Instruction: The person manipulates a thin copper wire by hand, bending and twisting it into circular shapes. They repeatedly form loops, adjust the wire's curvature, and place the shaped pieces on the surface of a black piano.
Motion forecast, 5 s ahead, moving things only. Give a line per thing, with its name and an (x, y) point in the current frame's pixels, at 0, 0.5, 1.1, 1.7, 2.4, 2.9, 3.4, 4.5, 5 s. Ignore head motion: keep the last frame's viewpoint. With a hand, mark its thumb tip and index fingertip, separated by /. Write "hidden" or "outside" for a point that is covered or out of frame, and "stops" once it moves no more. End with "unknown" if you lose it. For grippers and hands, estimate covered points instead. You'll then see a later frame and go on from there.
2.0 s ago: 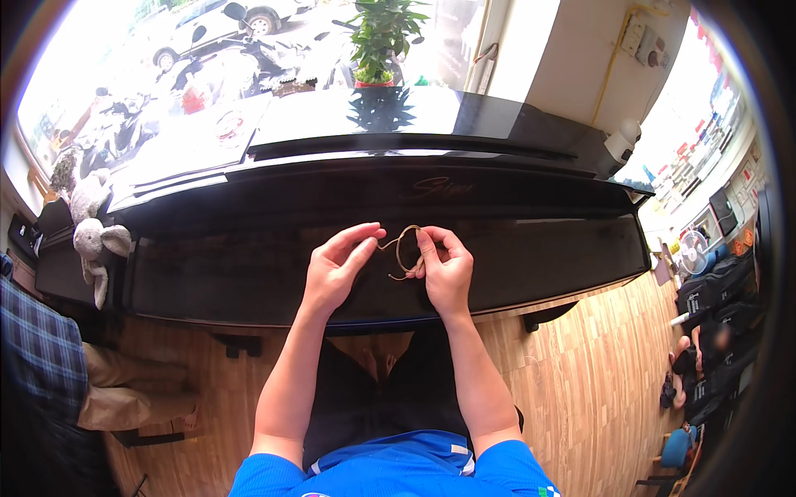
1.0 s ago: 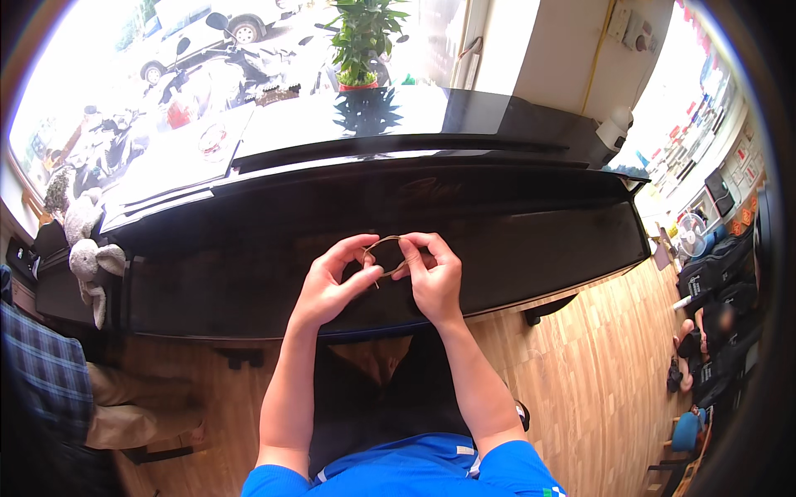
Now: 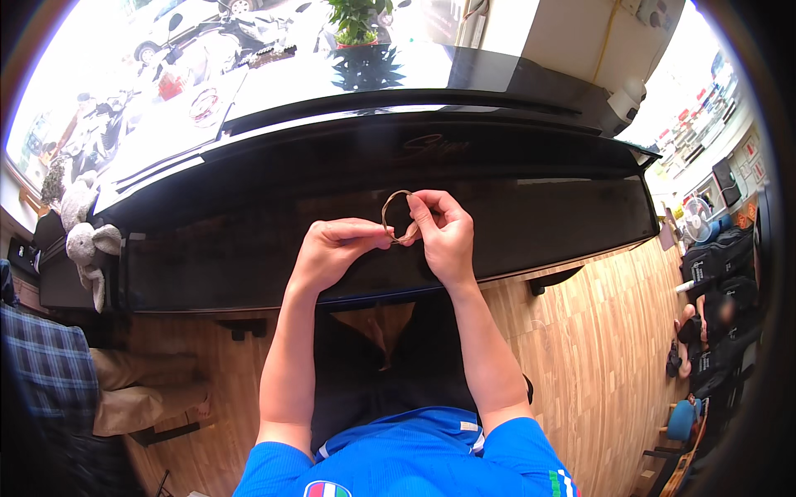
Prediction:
dark bronze wire coil: (400, 216) (400, 214) (401, 210) (399, 204) (392, 215) (392, 204) (381, 197) (367, 69) (367, 69)
left hand: (378, 240)/(386, 229) (381, 238)/(386, 230) (373, 228)/(378, 210) (370, 218)/(374, 206) (374, 227)/(375, 199) (362, 210)/(358, 192) (357, 199)/(356, 185) (213, 71)/(209, 66) (184, 128)/(179, 131)
right hand: (414, 198)/(409, 199) (416, 196)/(412, 200) (418, 196)/(417, 202) (421, 196)/(420, 201) (411, 202)/(411, 205) (415, 198)/(413, 198) (431, 192)/(416, 193) stops

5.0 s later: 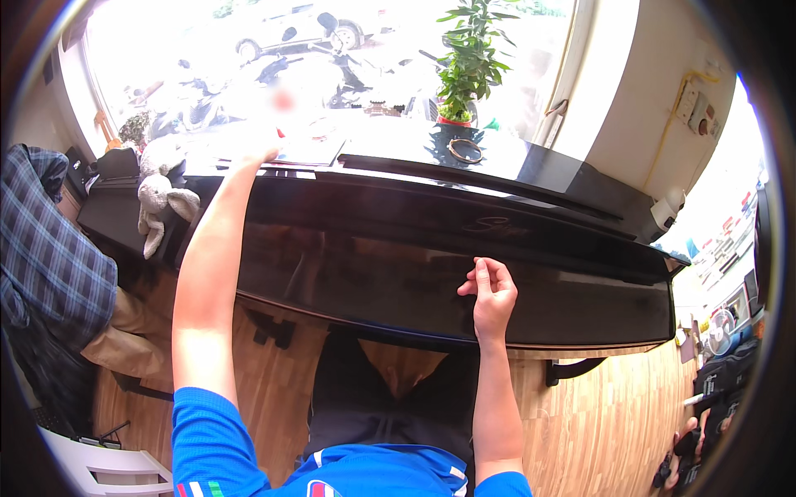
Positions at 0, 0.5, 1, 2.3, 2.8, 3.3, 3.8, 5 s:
bright copper wire: hidden hidden (306, 112) (436, 276) (439, 273) (438, 279) stops
left hand: (293, 141)/(286, 141) (312, 132)/(316, 124) (304, 120)/(304, 117) (420, 263)/(426, 259) (422, 264)/(429, 258) (423, 265)/(428, 261) (424, 265)/(432, 258) (427, 268)/(439, 263)

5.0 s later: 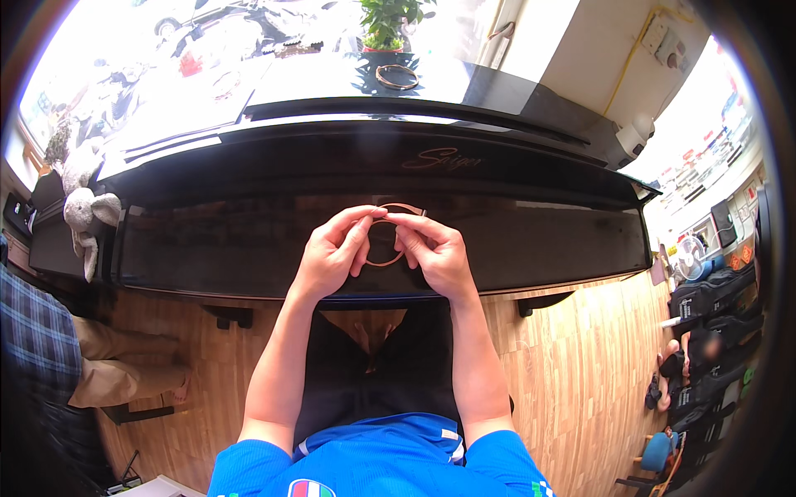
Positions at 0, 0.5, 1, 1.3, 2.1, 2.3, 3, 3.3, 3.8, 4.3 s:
bright copper wire: (387, 236) (385, 241) (382, 231) (382, 232) (383, 229) (383, 233) (389, 243) (390, 230) (396, 224) (390, 218)
left hand: (368, 222)/(382, 213) (380, 236)/(387, 226) (366, 220)/(372, 215) (369, 220)/(374, 215) (380, 226)/(385, 212) (377, 226)/(383, 214) (375, 231)/(385, 221) (368, 222)/(376, 209) (372, 224)/(378, 210) (364, 214)/(371, 206)
right hand: (401, 231)/(389, 217) (394, 237)/(390, 232) (405, 228)/(396, 216) (399, 238)/(390, 230) (393, 236)/(390, 217) (401, 233)/(413, 207) (419, 227)/(403, 230) (424, 220)/(419, 207) (428, 215)/(413, 210) (433, 215)/(420, 209)

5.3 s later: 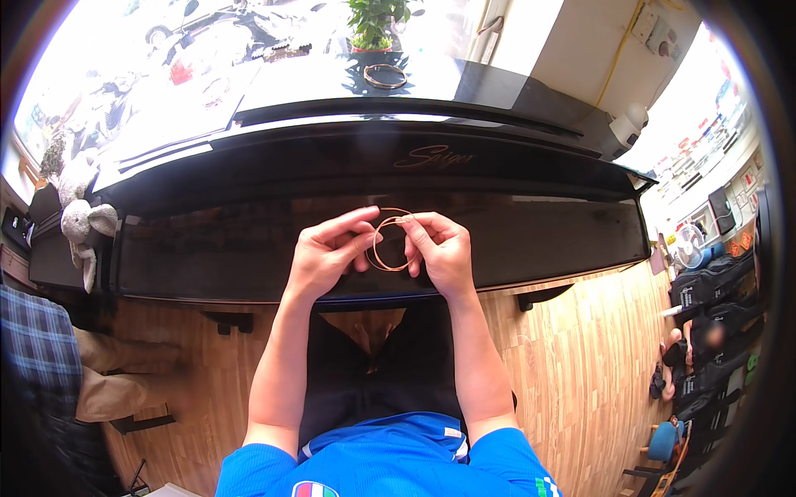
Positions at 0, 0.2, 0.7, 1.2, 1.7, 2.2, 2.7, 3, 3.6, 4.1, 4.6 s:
bright copper wire: (393, 240) (390, 242) (392, 231) (395, 226) (391, 219) (376, 207) (373, 205) (376, 206) (366, 199) (389, 212) (400, 214)
left hand: (371, 238)/(377, 214) (372, 238)/(374, 206) (342, 216)/(353, 203) (367, 229)/(370, 206) (368, 234)/(372, 216) (356, 220)/(357, 203) (356, 221)/(353, 202) (361, 227)/(358, 199) (359, 226)/(342, 187) (367, 231)/(362, 186) (368, 230)/(365, 204)
right hand: (409, 221)/(400, 222) (405, 223)/(399, 224) (415, 217)/(406, 217) (422, 212)/(408, 205) (431, 208)/(421, 208) (426, 212)/(419, 203) (431, 207)/(421, 204) (425, 211)/(422, 210) (414, 223)/(427, 226) (403, 227)/(413, 193) (425, 214)/(432, 184)

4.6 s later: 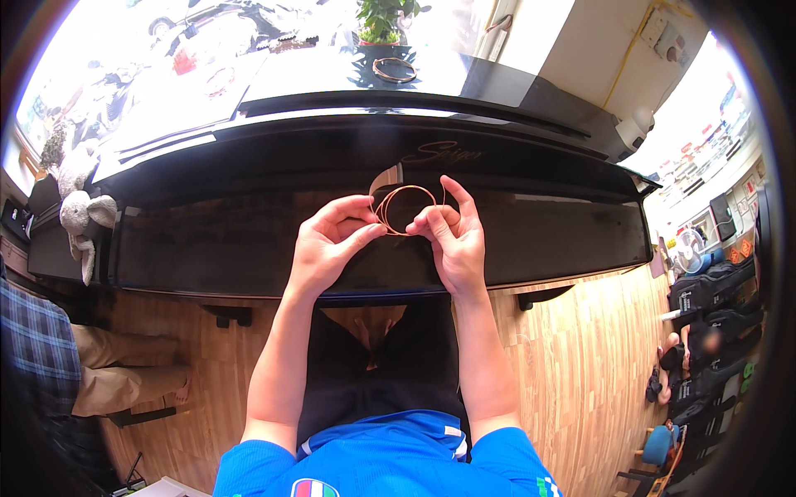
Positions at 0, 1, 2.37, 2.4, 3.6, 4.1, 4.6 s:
bright copper wire: (407, 210) (409, 245) (406, 240) (406, 240) (382, 248) (379, 250) (407, 238)
left hand: (374, 225)/(372, 198) (385, 240)/(391, 234) (391, 247)/(391, 239) (390, 243)/(386, 234) (358, 217)/(372, 217) (378, 222)/(381, 219) (382, 241)/(389, 244)
right hand: (433, 211)/(440, 180) (436, 210)/(430, 200) (424, 216)/(426, 213) (422, 217)/(425, 214) (432, 220)/(426, 202) (404, 225)/(396, 211) (483, 199)/(471, 228)

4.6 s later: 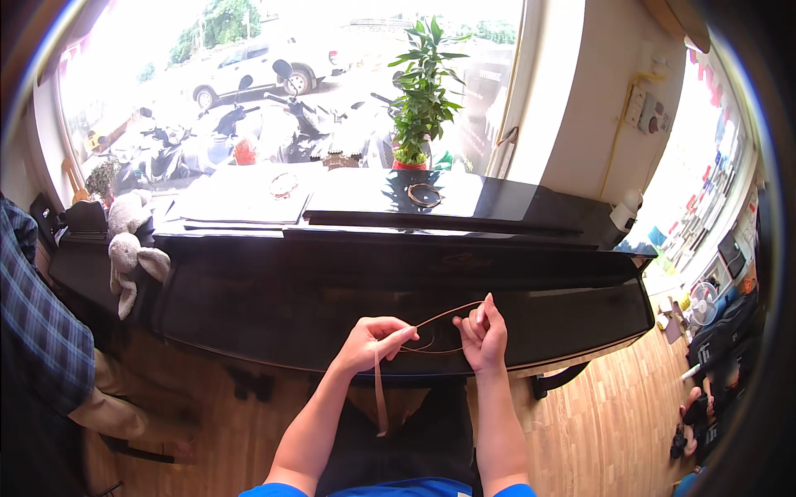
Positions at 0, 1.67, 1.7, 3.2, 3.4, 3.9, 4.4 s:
bright copper wire: (430, 329) (442, 403) (445, 407) (368, 308) (380, 234) (383, 152) (384, 156)
left hand: (411, 331)/(416, 334) (394, 406)/(393, 379) (406, 408)/(408, 381) (228, 294)/(242, 309) (252, 298)/(267, 311) (309, 195)/(309, 197) (311, 202)/(301, 192)
right hand: (491, 298)/(481, 321) (462, 373)/(460, 375) (456, 376)/(455, 378) (538, 335)/(537, 335) (552, 256)/(551, 257) (478, 165)/(477, 166) (466, 187)/(461, 175)

